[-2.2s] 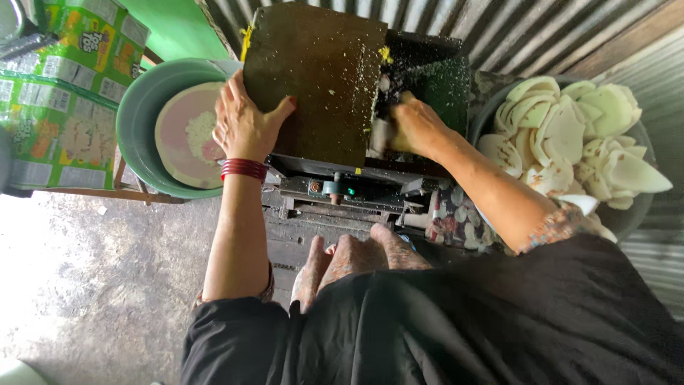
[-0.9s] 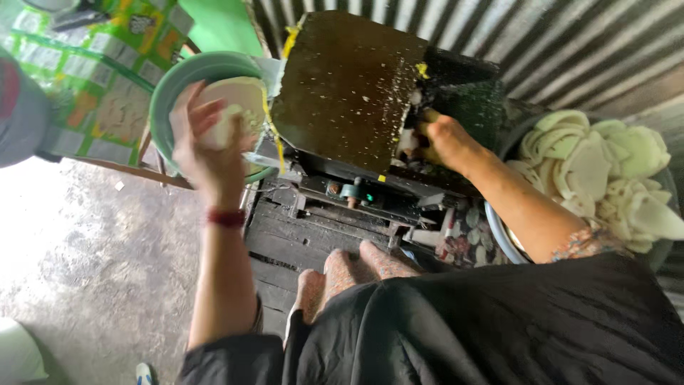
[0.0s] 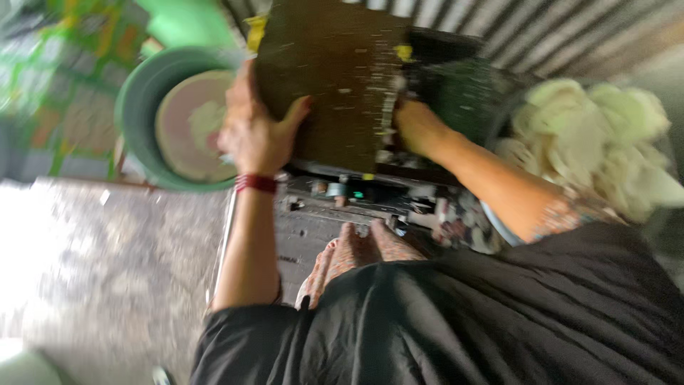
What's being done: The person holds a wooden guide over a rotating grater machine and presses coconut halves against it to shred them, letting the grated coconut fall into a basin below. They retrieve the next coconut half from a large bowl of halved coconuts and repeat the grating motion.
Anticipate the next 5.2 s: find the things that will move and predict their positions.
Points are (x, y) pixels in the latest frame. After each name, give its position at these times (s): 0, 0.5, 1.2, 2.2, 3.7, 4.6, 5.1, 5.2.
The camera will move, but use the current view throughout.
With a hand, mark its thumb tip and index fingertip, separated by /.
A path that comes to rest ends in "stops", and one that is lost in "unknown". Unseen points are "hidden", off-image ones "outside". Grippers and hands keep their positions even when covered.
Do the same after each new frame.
curved white coconut piece: (577, 135) (593, 162) (608, 129) (406, 126) (402, 129) (399, 125) stops
left hand: (306, 104)/(245, 61) (293, 123)/(242, 74) (307, 99)/(248, 62) (312, 97)/(245, 57) stops
right hand: (393, 135)/(387, 112) (536, 134)/(551, 114) (612, 135)/(649, 114) (400, 145)/(406, 102) (405, 155)/(404, 101) (422, 143)/(410, 102) (408, 137)/(401, 115) (408, 136)/(398, 114)

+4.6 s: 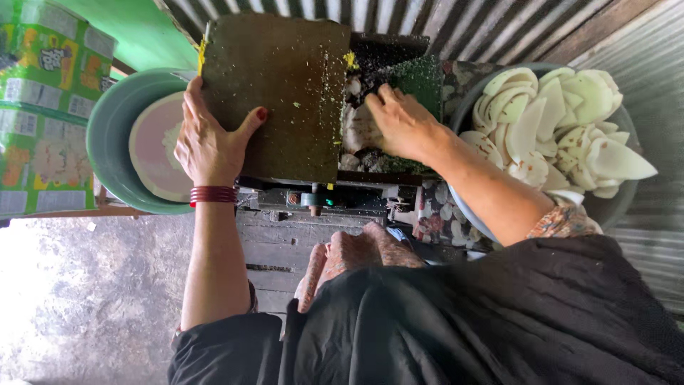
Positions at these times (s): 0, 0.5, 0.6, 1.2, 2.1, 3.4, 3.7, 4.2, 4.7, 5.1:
large brown-flecked coconut half: (526, 128) (526, 128) (526, 128) (526, 128) (526, 128) (547, 113) (519, 102) (370, 121) (372, 120) (368, 116)
right hand: (386, 141)/(371, 103) (373, 137)/(362, 116) (372, 136)/(360, 115) (362, 140)/(345, 108) (362, 137)/(354, 129) (548, 138)/(554, 115) (560, 116)/(545, 76) (375, 146)/(373, 90) (374, 150)/(371, 94) (365, 139)/(364, 92)

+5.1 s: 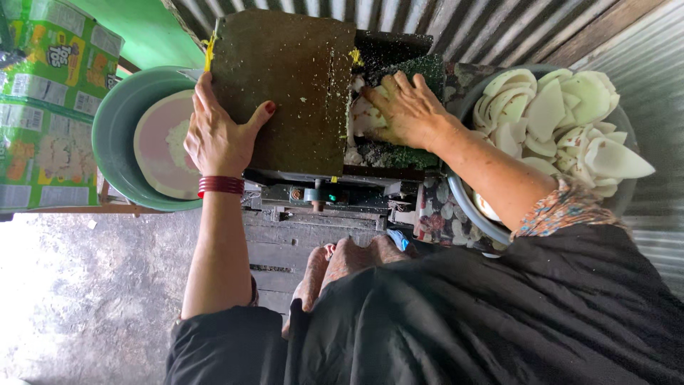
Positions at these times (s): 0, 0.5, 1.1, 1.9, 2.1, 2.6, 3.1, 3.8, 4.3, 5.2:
large brown-flecked coconut half: (371, 114) (367, 101) (388, 126) (373, 129) (363, 129) (369, 109) (382, 110) (375, 116) (363, 113) (364, 128)
right hand: (368, 137)/(367, 91) (370, 124)/(368, 75) (397, 155)/(392, 107) (377, 155)/(378, 106) (363, 143)/(373, 112) (381, 126)/(390, 92) (387, 131)/(387, 94) (378, 136)/(375, 95) (369, 128)/(367, 99) (374, 136)/(376, 98)

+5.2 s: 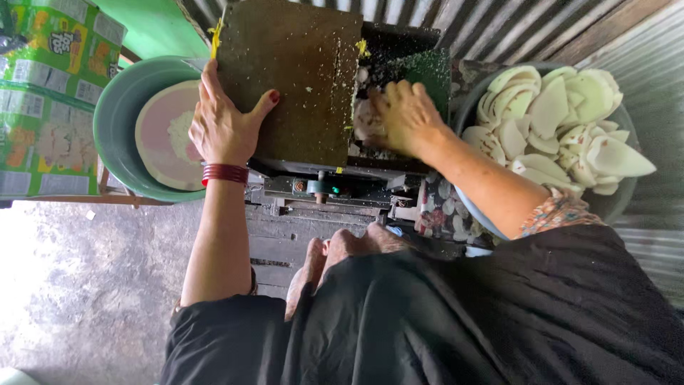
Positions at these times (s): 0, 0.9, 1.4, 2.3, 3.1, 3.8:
right hand: (378, 130)/(381, 91) (363, 132)/(365, 92) (369, 131)/(367, 86) (373, 131)/(371, 106) (373, 134)/(372, 122) (368, 139)/(372, 126)

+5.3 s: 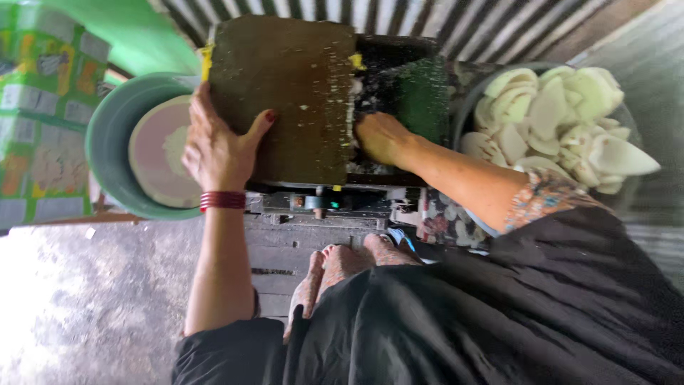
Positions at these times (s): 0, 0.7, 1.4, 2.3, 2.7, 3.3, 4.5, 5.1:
small curved coconut slice: hidden (522, 108) (374, 112) (361, 109) (365, 111) (359, 116) (358, 121) (356, 126)
right hand: (368, 140)/(364, 140) (514, 113)/(536, 87) (393, 113)/(380, 102) (380, 125)/(375, 118) (388, 116)/(388, 110) (372, 118)/(371, 110) (372, 126)/(373, 122) (374, 132)/(374, 129)

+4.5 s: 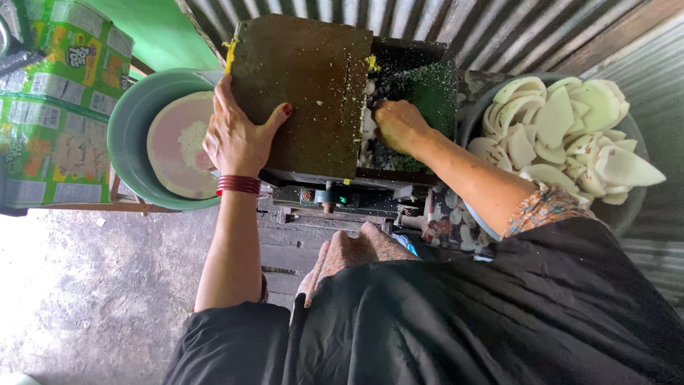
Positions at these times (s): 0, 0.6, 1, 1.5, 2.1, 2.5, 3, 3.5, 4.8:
rounded white coconut piece: hidden hidden (517, 103) (409, 100) (377, 101) (375, 106) (382, 146) (375, 148) (368, 139)
right hand: (383, 129)/(384, 125) (385, 135)/(385, 132) (525, 98)/(554, 77) (416, 104)/(409, 72) (411, 107)/(409, 108) (399, 116)/(396, 113) (424, 146)/(412, 141) (399, 152)/(397, 142) (383, 143)/(384, 137)

